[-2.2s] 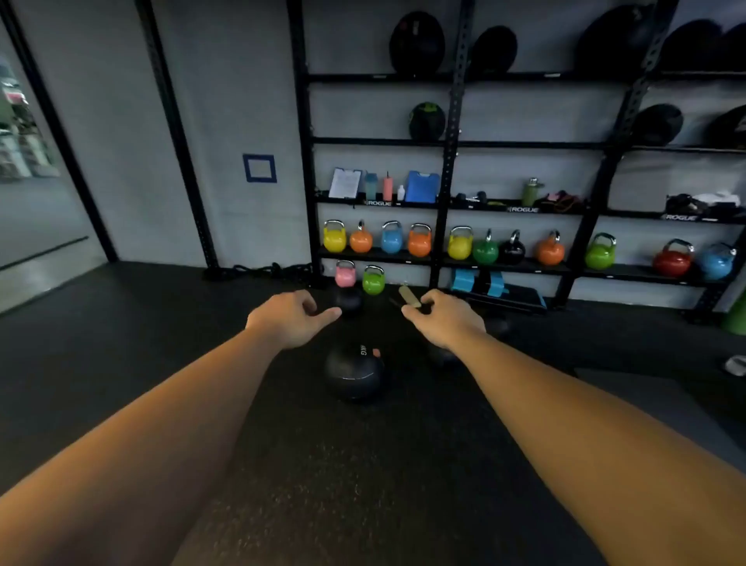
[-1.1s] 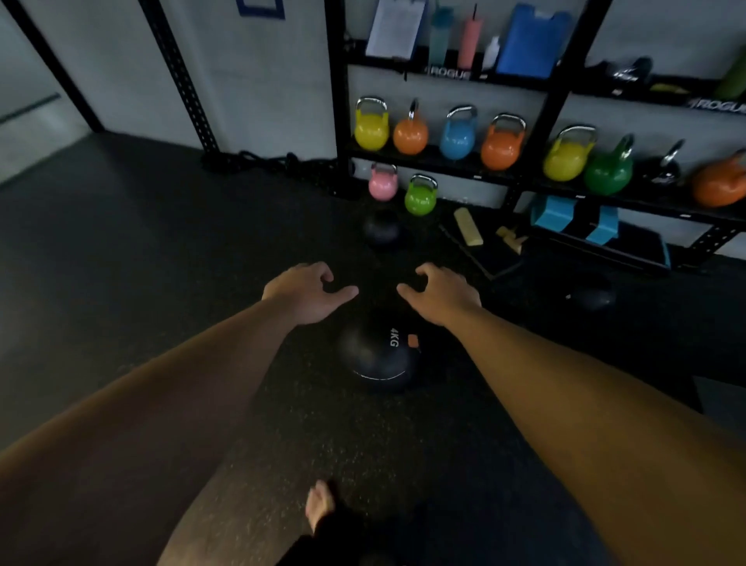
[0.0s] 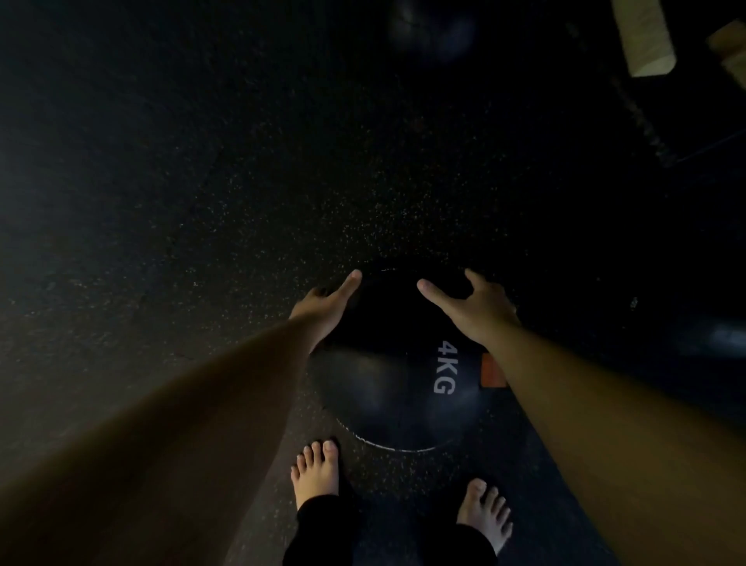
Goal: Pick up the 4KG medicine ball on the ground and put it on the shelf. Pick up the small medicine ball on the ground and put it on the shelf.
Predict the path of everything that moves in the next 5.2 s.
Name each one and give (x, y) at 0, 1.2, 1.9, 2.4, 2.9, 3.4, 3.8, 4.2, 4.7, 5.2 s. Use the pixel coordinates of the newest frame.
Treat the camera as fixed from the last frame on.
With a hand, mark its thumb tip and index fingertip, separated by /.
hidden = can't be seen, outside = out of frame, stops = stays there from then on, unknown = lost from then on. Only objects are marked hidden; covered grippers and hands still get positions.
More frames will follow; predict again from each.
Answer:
large black 4KG medicine ball: (403, 356) (345, 216) hidden hidden hidden hidden hidden hidden hidden hidden
left hand: (361, 261)/(331, 281) (198, 36)/(183, 102) unknown
right hand: (418, 283)/(465, 270) outside/(458, 30) unknown

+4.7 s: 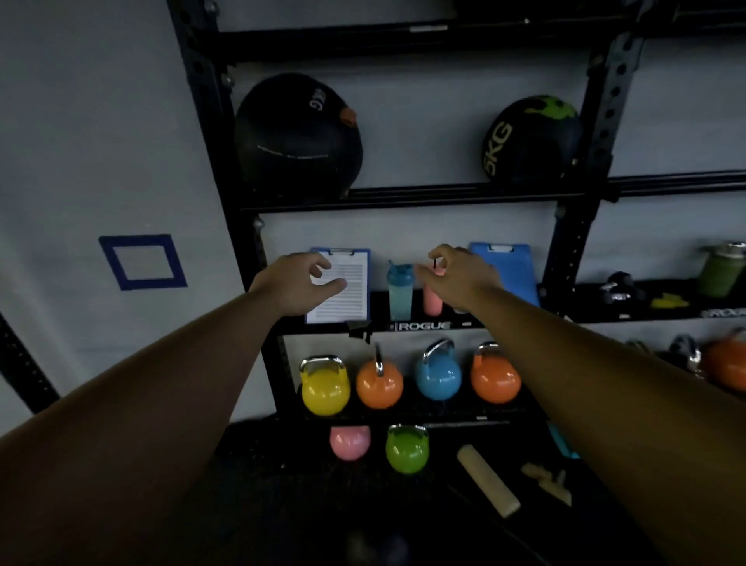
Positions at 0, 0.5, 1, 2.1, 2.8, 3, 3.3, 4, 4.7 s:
small black medicine ball: (377, 546) (377, 546) (377, 546) (379, 542) (388, 456) (392, 400) (396, 308) (387, 136) (406, 155)
left hand: (343, 288)/(327, 274) (321, 437)/(312, 417) (377, 446)/(363, 439) (371, 509)/(359, 513) (380, 436)/(364, 432) (384, 378)/(368, 376) (384, 284)/(361, 280) (380, 103)/(354, 94) (404, 122)/(396, 113)
right hand: (412, 271)/(427, 261) (364, 433)/(387, 418) (406, 444)/(419, 437) (379, 515)/(402, 509) (394, 445)/(417, 428) (398, 385)/(422, 369) (402, 291)/(426, 274) (402, 114)/(441, 89) (416, 124)/(425, 114)

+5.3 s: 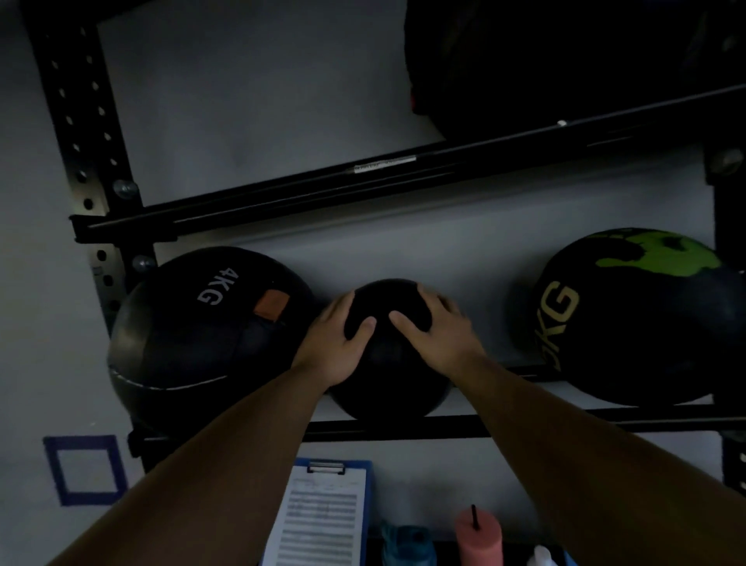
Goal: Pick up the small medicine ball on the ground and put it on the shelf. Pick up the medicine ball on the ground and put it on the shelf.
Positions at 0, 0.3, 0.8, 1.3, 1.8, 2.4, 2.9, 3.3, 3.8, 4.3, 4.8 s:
left hand: (372, 313)/(355, 290) (357, 322)/(351, 309) outside unknown
right hand: (395, 310)/(420, 284) (417, 323)/(448, 298) outside unknown

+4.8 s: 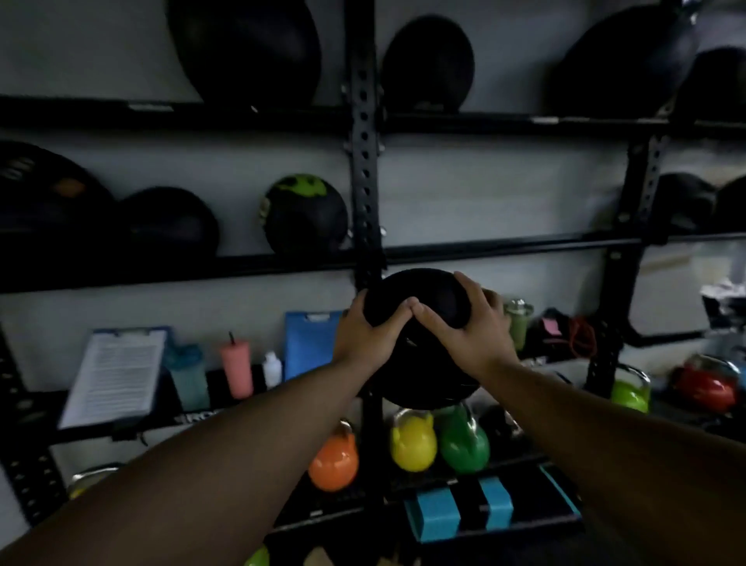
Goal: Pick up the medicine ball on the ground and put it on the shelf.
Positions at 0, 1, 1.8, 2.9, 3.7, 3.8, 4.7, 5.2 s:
small black medicine ball: (422, 338) (407, 189) (419, 231) stops
left hand: (413, 301)/(390, 299) (406, 157)/(382, 156) (429, 226)/(410, 203) (414, 308)/(406, 298) (636, 521)/(598, 484) (637, 532)/(593, 494) (575, 527)/(560, 508) outside
right hand: (418, 304)/(456, 271) (409, 165)/(439, 145) (434, 205)/(433, 207) (469, 317)/(497, 315) (700, 531)/(721, 514) (718, 550)/(738, 539) (610, 535)/(623, 531) outside

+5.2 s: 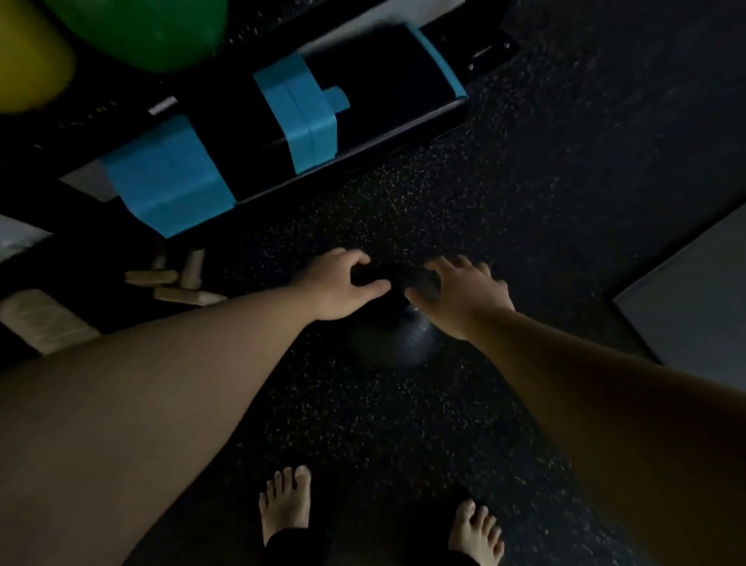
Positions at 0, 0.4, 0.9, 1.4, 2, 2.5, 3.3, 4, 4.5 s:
small black medicine ball with white mark: (394, 317) (393, 318) (405, 306) hidden hidden hidden hidden hidden hidden
left hand: (390, 284)/(368, 264) (375, 270)/(359, 283) (392, 253)/(363, 246) unknown
right hand: (406, 286)/(431, 258) (383, 290)/(413, 259) (413, 280)/(445, 238) unknown

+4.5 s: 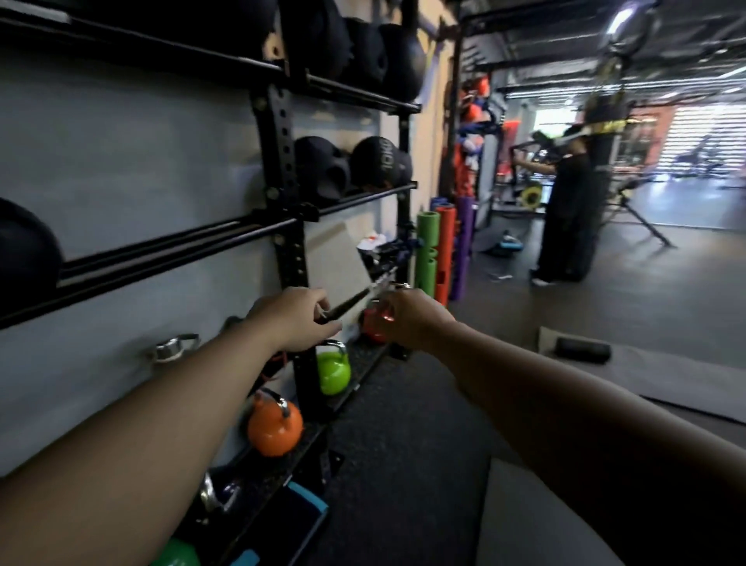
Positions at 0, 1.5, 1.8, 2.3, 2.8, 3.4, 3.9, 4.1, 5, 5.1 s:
medium black stitched medicine ball: hidden (603, 428) (603, 428) (603, 428) (603, 428) (603, 428) (604, 423) (596, 402) (583, 203) (581, 192)
left hand: (352, 327)/(335, 315) (719, 314)/(699, 307) (673, 279)/(658, 276) (629, 276)/(614, 275) (618, 317)/(604, 319) (593, 384)/(578, 389) (584, 398)/(574, 417) (580, 380)/(566, 398) (571, 192)/(541, 201) (571, 181)/(542, 189)
right hand: (375, 319)/(386, 320) (740, 307)/(744, 310) (729, 277)/(735, 280) (689, 280)/(692, 283) (661, 321)/(661, 323) (613, 384)/(615, 389) (599, 396)/(600, 404) (596, 378)/(592, 383) (588, 186)/(553, 184) (583, 177)/(551, 172)

